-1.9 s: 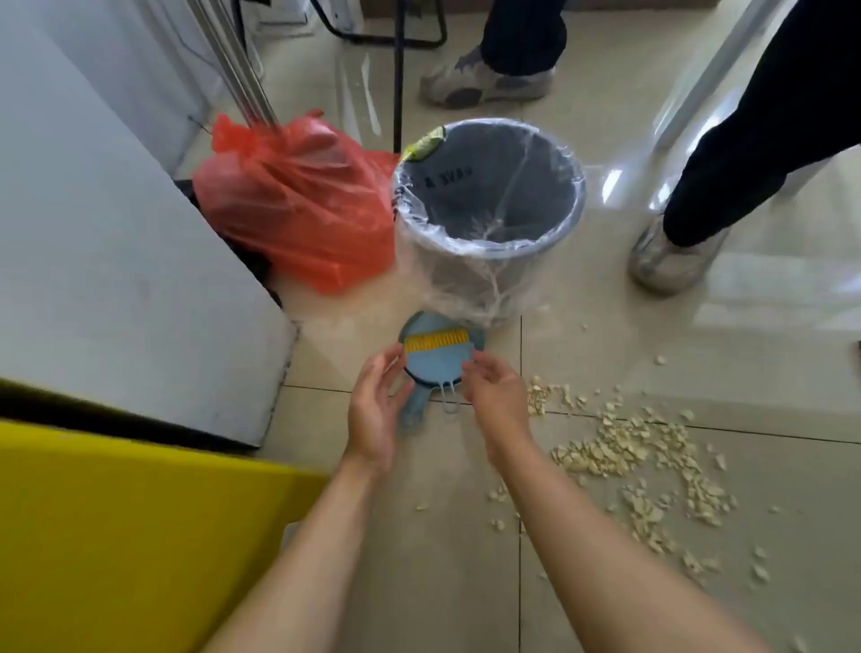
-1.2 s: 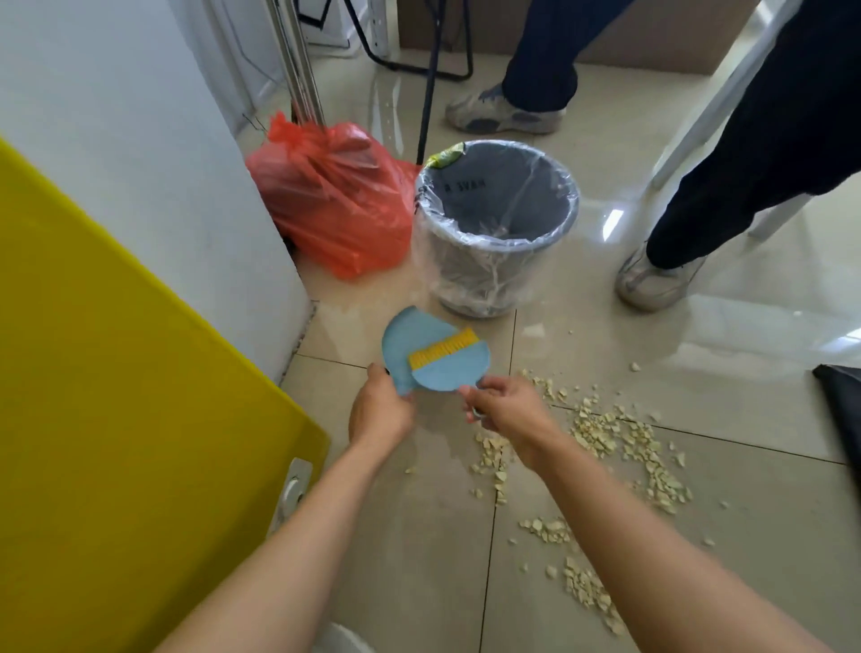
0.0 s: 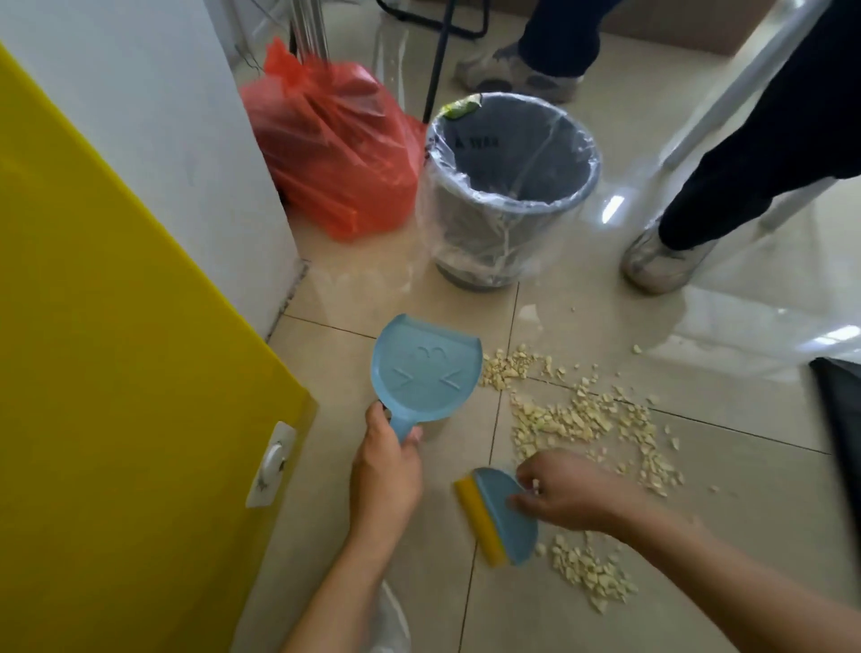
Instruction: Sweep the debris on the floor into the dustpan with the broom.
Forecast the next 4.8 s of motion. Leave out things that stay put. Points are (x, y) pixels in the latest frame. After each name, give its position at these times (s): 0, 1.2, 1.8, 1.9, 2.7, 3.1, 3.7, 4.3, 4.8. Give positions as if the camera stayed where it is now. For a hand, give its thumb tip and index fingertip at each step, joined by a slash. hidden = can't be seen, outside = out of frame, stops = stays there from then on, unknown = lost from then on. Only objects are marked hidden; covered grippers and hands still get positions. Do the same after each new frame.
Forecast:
blue plastic dustpan: (425, 372) (491, 435) (511, 442) (514, 439) (547, 440) (531, 434) (548, 432) (543, 438) (471, 386)
blue hand broom with yellow bristles: (496, 516) (610, 583) (667, 527) (736, 536) (667, 574) (732, 555) (659, 491) (635, 545) (750, 501)
pale yellow debris pieces: (585, 434) (585, 434) (585, 434) (585, 434) (585, 434) (585, 434) (608, 463) (602, 454) (556, 442)
left hand: (414, 427)/(390, 405) (469, 486)/(458, 456) (488, 494)/(474, 456) (490, 491)/(478, 458) (519, 495)/(511, 464) (507, 489)/(493, 451) (524, 484)/(508, 444) (513, 488)/(501, 449) (457, 438)/(444, 461)
right hand: (515, 495)/(531, 496) (626, 566)/(610, 542) (688, 519)/(687, 509) (769, 532)/(779, 537) (698, 567)/(699, 580) (773, 565)/(780, 582) (680, 502)/(678, 508) (658, 539)/(655, 551) (772, 493)/(782, 502)

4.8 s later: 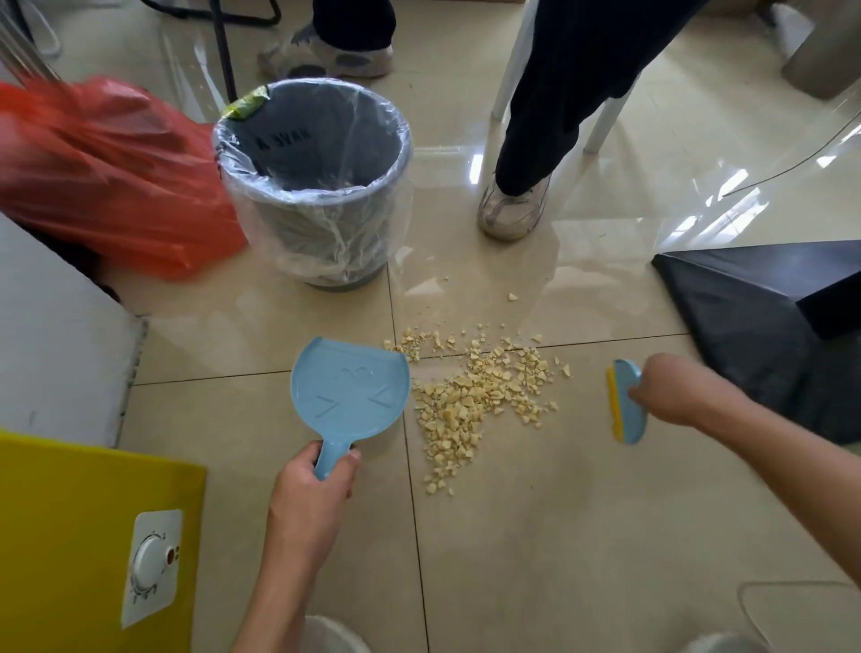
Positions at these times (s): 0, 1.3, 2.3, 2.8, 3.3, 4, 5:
blue plastic dustpan: (348, 393) (367, 384) (298, 376) (262, 383) (273, 366) (294, 373) (277, 375)
blue hand broom with yellow bristles: (626, 401) (472, 307) (417, 327) (417, 334) (426, 375) (407, 328) (395, 311)
pale yellow debris pieces: (474, 392) (474, 392) (474, 392) (474, 392) (424, 430) (344, 416) (344, 416)
left hand: (351, 450)/(344, 479) (355, 440)/(349, 454) (296, 431)/(289, 453) (262, 440)/(255, 465) (278, 423)/(269, 449) (297, 430)/(288, 454) (281, 434)/(270, 461)
right hand: (640, 387)/(650, 391) (486, 328)/(488, 325) (437, 346)/(436, 339) (438, 334)/(445, 350) (457, 379)/(453, 388) (434, 326)/(434, 333) (420, 312)/(417, 321)

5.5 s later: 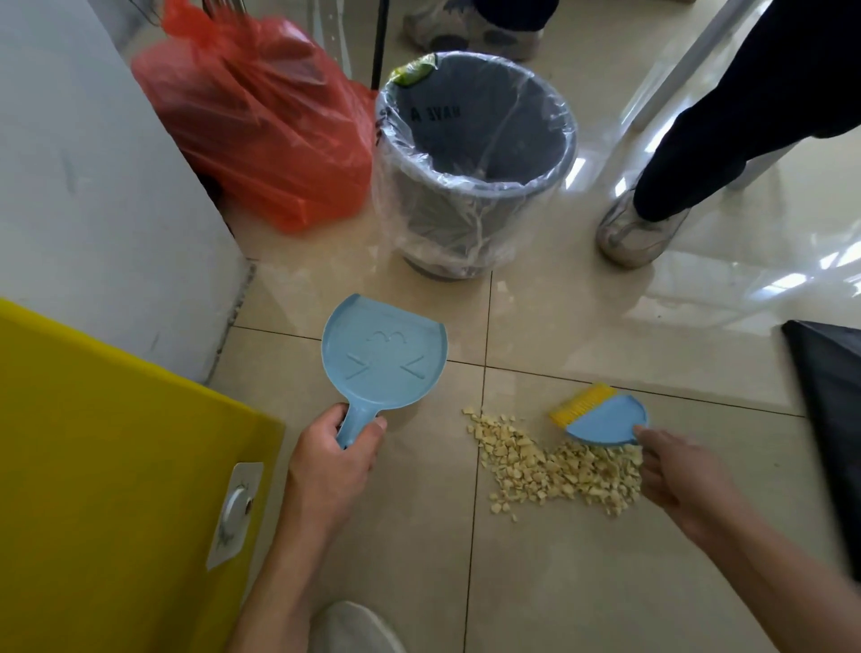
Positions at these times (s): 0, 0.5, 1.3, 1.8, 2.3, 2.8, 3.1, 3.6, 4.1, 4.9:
blue plastic dustpan: (383, 355) (311, 335) (360, 348) (358, 343) (268, 294) (374, 377) (425, 394) (457, 395) (465, 403) (458, 410)
blue hand broom with yellow bristles: (600, 415) (445, 341) (439, 438) (571, 436) (341, 373) (542, 410) (546, 392) (613, 432) (523, 497) (583, 538)
pale yellow debris pieces: (558, 469) (558, 469) (558, 469) (575, 491) (578, 483) stops
left hand: (378, 418)/(360, 446) (321, 397)/(317, 426) (367, 409)/(358, 439) (364, 407)/(358, 432) (306, 357)/(306, 374) (365, 453)/(355, 463) (402, 468)/(401, 466) (436, 471)/(429, 471) (443, 481)/(438, 485) (445, 483)/(439, 492)
right hand: (633, 432)/(641, 442) (476, 341)/(476, 354) (467, 434)/(469, 446) (604, 434)/(610, 456) (362, 382)/(361, 404) (576, 416)/(572, 429) (581, 402)/(573, 417) (646, 440)/(638, 455) (552, 486)/(559, 497) (608, 513)/(608, 514)

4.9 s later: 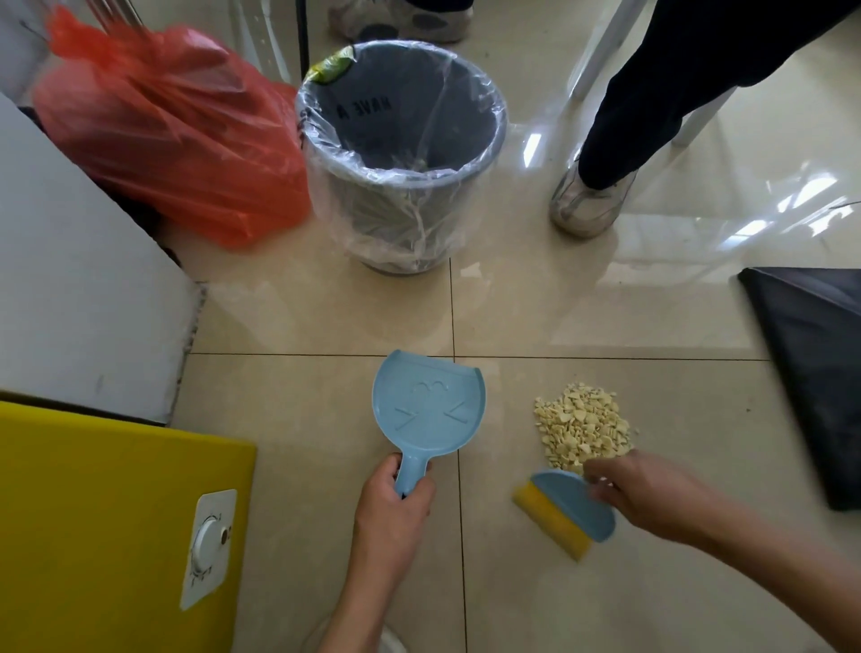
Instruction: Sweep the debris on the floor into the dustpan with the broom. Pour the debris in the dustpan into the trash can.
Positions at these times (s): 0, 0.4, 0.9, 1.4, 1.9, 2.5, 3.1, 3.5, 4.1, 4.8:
blue plastic dustpan: (428, 405) (459, 409) (496, 459) (533, 463) (501, 493) (504, 490) (477, 383) (405, 151) (421, 75) (341, 168)
blue hand broom with yellow bristles: (566, 512) (614, 467) (671, 426) (554, 438) (644, 437) (521, 460) (538, 312) (474, 39) (447, 114) (544, 145)
pale yellow debris pieces: (583, 427) (583, 427) (583, 427) (542, 457) (504, 489) (503, 492) (466, 394) (400, 161) (408, 157) (408, 157)
left hand: (422, 479)/(418, 489) (451, 477)/(448, 483) (472, 484)/(449, 490) (507, 483)/(489, 483) (473, 521)/(460, 530) (484, 516)/(465, 527) (440, 439)/(432, 440) (378, 212)/(364, 248) (342, 128)/(357, 130) (382, 250)/(379, 276)
right hand: (587, 483)/(589, 483) (637, 451)/(649, 456) (699, 432)/(698, 436) (567, 428)/(569, 439) (670, 428)/(665, 436) (539, 467)/(544, 474) (593, 330)/(604, 354) (534, 73)/(550, 88) (484, 117)/(471, 122) (591, 187)/(603, 199)

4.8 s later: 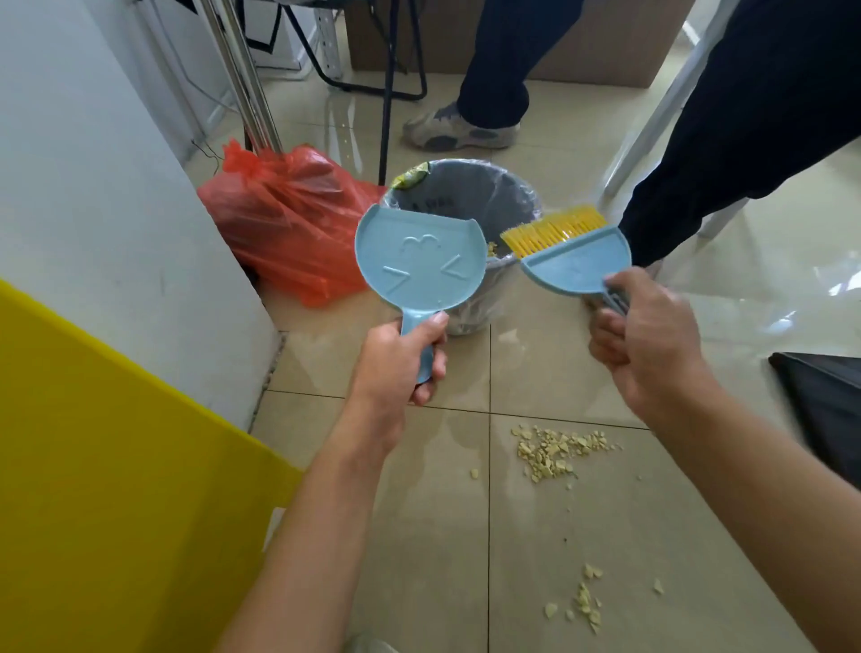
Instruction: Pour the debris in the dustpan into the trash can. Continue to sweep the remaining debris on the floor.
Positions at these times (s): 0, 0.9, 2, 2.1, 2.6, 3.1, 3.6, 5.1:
blue plastic dustpan: (421, 261) (417, 409) (374, 422) (379, 417) (409, 415) (457, 423) (477, 445) (505, 490)
blue hand broom with yellow bristles: (569, 252) (547, 443) (574, 497) (598, 497) (517, 383) (624, 493) (696, 495) (597, 521)
left hand: (444, 319)/(441, 338) (431, 464)/(425, 488) (385, 482)/(376, 508) (386, 475)/(378, 502) (417, 480)/(409, 506) (463, 488)/(451, 512) (477, 512)/(464, 533) (500, 551)/(491, 569)
right hand: (605, 283)/(614, 293) (567, 428)/(579, 437) (597, 489)/(610, 506) (622, 487)/(636, 507) (541, 395)/(545, 400) (654, 520)/(659, 528) (737, 516)/(736, 533) (607, 548)/(604, 549)

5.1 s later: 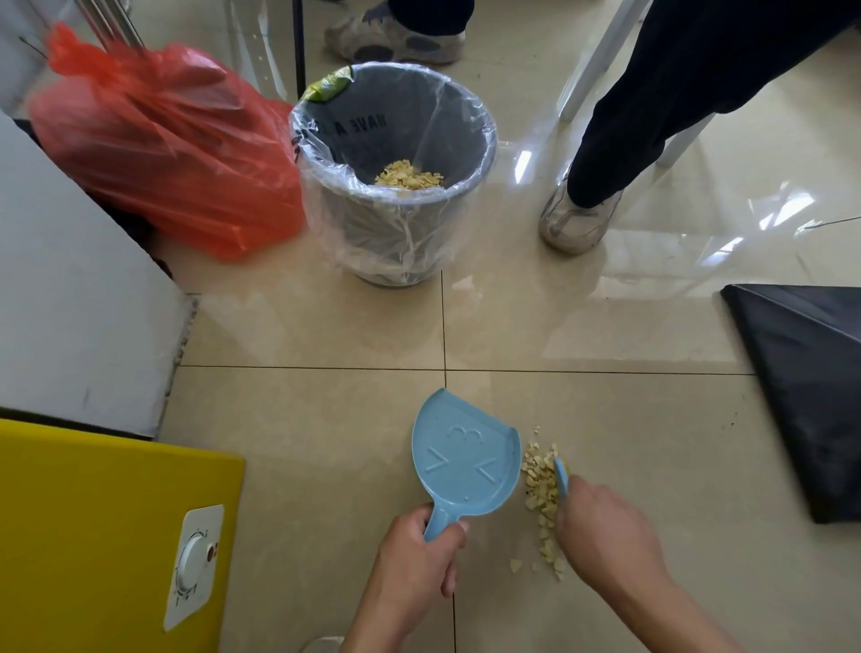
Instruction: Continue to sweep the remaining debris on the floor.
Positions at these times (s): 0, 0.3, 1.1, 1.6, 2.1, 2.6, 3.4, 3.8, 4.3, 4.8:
blue plastic dustpan: (464, 456) (429, 445) (439, 439) (432, 443) (413, 439) (415, 447) (469, 528) (468, 544) (507, 582) (505, 566)
blue hand broom with yellow bristles: (561, 475) (596, 429) (557, 486) (523, 589) (471, 571) (537, 549) (602, 478) (559, 507) (602, 511) (533, 574)
left hand: (461, 524)/(452, 543) (429, 509)/(421, 533) (438, 502)/(430, 529) (430, 508)/(422, 532) (412, 512)/(397, 537) (412, 524)/(399, 546) (427, 538)/(419, 580) (427, 557)/(416, 599) (465, 587)/(449, 628) (474, 574)/(460, 622)
right hand: (572, 502)/(568, 502) (612, 441)/(612, 442) (600, 518)/(572, 482) (541, 573)/(553, 596) (495, 552)/(503, 573) (561, 549)/(571, 576) (626, 496)/(626, 500) (572, 526)/(559, 494) (617, 532)/(612, 523) (549, 575)/(553, 589)

